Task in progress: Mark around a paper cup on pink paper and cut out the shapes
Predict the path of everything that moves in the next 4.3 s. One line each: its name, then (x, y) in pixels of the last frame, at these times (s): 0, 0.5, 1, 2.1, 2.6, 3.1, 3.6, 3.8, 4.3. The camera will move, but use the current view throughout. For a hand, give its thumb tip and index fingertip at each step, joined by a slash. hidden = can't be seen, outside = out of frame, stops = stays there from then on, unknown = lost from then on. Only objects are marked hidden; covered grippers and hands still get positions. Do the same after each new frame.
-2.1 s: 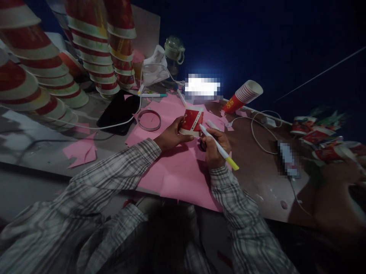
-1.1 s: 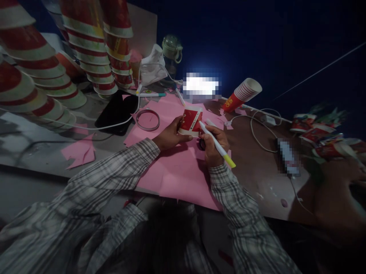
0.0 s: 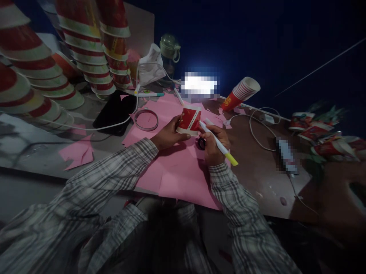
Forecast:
red and white paper cup: (189, 121) (189, 121) (189, 121) (189, 121) (189, 121) (187, 119) (188, 117) (186, 119) (180, 114)
yellow marker cap: (232, 159) (235, 160) (234, 160) (234, 161) (233, 161) (227, 156) (216, 157) (212, 155) (212, 152)
right hand: (206, 132)/(205, 128) (207, 134)/(205, 131) (208, 133)/(206, 128) (207, 133)/(205, 129) (206, 134)/(203, 130) (216, 130)/(217, 121) (208, 131)/(216, 120) (205, 134)/(215, 120) (205, 133)/(216, 120)

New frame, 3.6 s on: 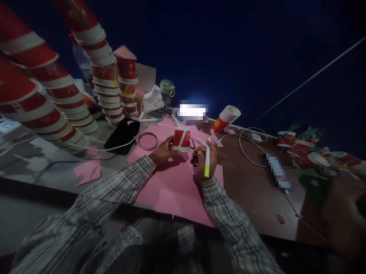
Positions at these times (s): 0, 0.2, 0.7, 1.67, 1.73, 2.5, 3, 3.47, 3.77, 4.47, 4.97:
red and white paper cup: (182, 139) (181, 140) (175, 136) (165, 128) stops
white marker pen: (208, 159) (206, 158) (208, 156) (204, 154) (205, 153) (223, 146) (219, 148) (216, 150) (214, 151) (216, 151) (219, 164)
yellow marker cap: (207, 173) (204, 171) (205, 168) (202, 166) (202, 165) (217, 157) (214, 159) (212, 160) (210, 161) (211, 160) (218, 183)
black scissors: (195, 154) (195, 154) (195, 154) (195, 154) (195, 154) (212, 144) (210, 145) (208, 146) (205, 144) stops
pink paper sheet: (181, 176) (181, 176) (181, 176) (181, 176) (181, 176) (189, 168) (190, 169) (189, 169) (189, 168) (190, 169) (190, 163)
right hand: (199, 150)/(205, 141) (197, 152)/(205, 140) (198, 151)/(207, 140) (199, 157)/(198, 143) (200, 157)/(198, 143) (214, 151)/(216, 139) unknown

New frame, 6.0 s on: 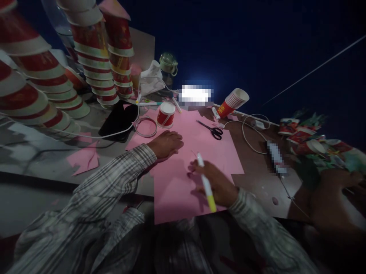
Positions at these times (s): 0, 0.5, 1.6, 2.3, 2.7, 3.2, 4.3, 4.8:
white marker pen: (205, 179) (183, 179) (204, 171) (212, 162) (217, 161) (203, 149) (225, 133) (210, 137)
yellow marker cap: (212, 204) (188, 200) (206, 190) (209, 179) (217, 178) (192, 164) (185, 141) (186, 140)
pink paper sheet: (197, 141) (234, 149) stops
pink paper sheet: (183, 190) (174, 178) (179, 163) (183, 161) (184, 160) (183, 155) stops
left hand: (177, 151)/(182, 147) (180, 140)/(187, 134) (173, 147)/(176, 137) (176, 144)/(176, 148) (179, 151)/(182, 146) (181, 142)/(184, 140) (185, 141)/(187, 141) (187, 142)/(188, 143)
right hand: (195, 190)/(190, 167) (173, 194)/(169, 170) (195, 177)/(193, 160) (201, 167)/(204, 152) (207, 166)/(207, 150) (200, 154)/(197, 141) (225, 129)/(212, 131) (209, 132)/(200, 134)

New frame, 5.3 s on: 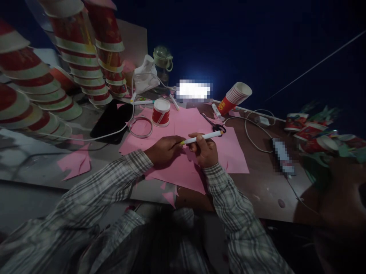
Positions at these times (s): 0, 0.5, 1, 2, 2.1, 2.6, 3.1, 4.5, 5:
white marker pen: (204, 137) (201, 136) (207, 135) (215, 121) (211, 123) (209, 131) (241, 98) (134, 130) (189, 126)
yellow marker cap: (183, 142) (182, 142) (185, 135) (203, 115) (202, 117) (208, 122) (252, 79) (127, 122) (182, 93)
metal bangle ring: (141, 126) (141, 126) (141, 126) (141, 126) (141, 126) (141, 126) (141, 126) (140, 127) (174, 111)
left hand: (185, 144)/(187, 146) (184, 143)/(184, 146) (182, 144)/(183, 131) (180, 149)/(179, 152) (180, 150)/(181, 151) (178, 151)/(182, 150) (178, 154)/(181, 151) unknown
right hand: (198, 133)/(190, 136) (194, 133)/(188, 136) (200, 132)/(194, 133) (203, 121)/(203, 116) (201, 123)/(202, 118) (199, 132)/(200, 121) (227, 103)/(233, 87) (140, 140)/(130, 136) (175, 130)/(166, 120)

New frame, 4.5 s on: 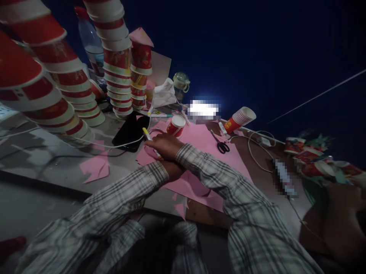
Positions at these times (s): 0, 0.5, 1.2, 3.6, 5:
white marker pen: (150, 140) (208, 142) (224, 159) (210, 159) (209, 159)
yellow marker cap: (145, 132) (204, 115) (221, 142) (210, 145) (207, 145)
metal bangle ring: (157, 138) (193, 129) (203, 160) (198, 160) (197, 160)
right hand: (155, 150)/(146, 145) (194, 145)/(186, 135) (210, 162)/(213, 149) (199, 171)/(201, 150) (198, 171)/(198, 150)

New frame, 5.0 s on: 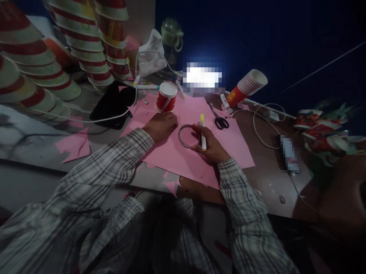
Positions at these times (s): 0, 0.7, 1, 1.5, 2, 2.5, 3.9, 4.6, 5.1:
white marker pen: (203, 135) (220, 139) (215, 143) (208, 133) (200, 133) (200, 133) (201, 133) (201, 134) (231, 145)
yellow marker cap: (202, 119) (198, 125) hidden hidden hidden hidden hidden hidden hidden
left hand: (175, 126)/(176, 127) (188, 135)/(197, 118) (189, 138)/(193, 133) (176, 122)/(178, 121) (175, 125)/(177, 127) (176, 126)/(177, 126) (177, 124)/(179, 125) (188, 143)/(189, 132) (187, 144)/(190, 130)
right hand: (190, 148)/(192, 126) (227, 141)/(203, 128) (225, 141)/(206, 137) (191, 144)/(197, 124) (183, 149)/(190, 125) (183, 149)/(189, 124) (186, 148)/(191, 125) (186, 148)/(191, 125) (234, 141)/(219, 137)

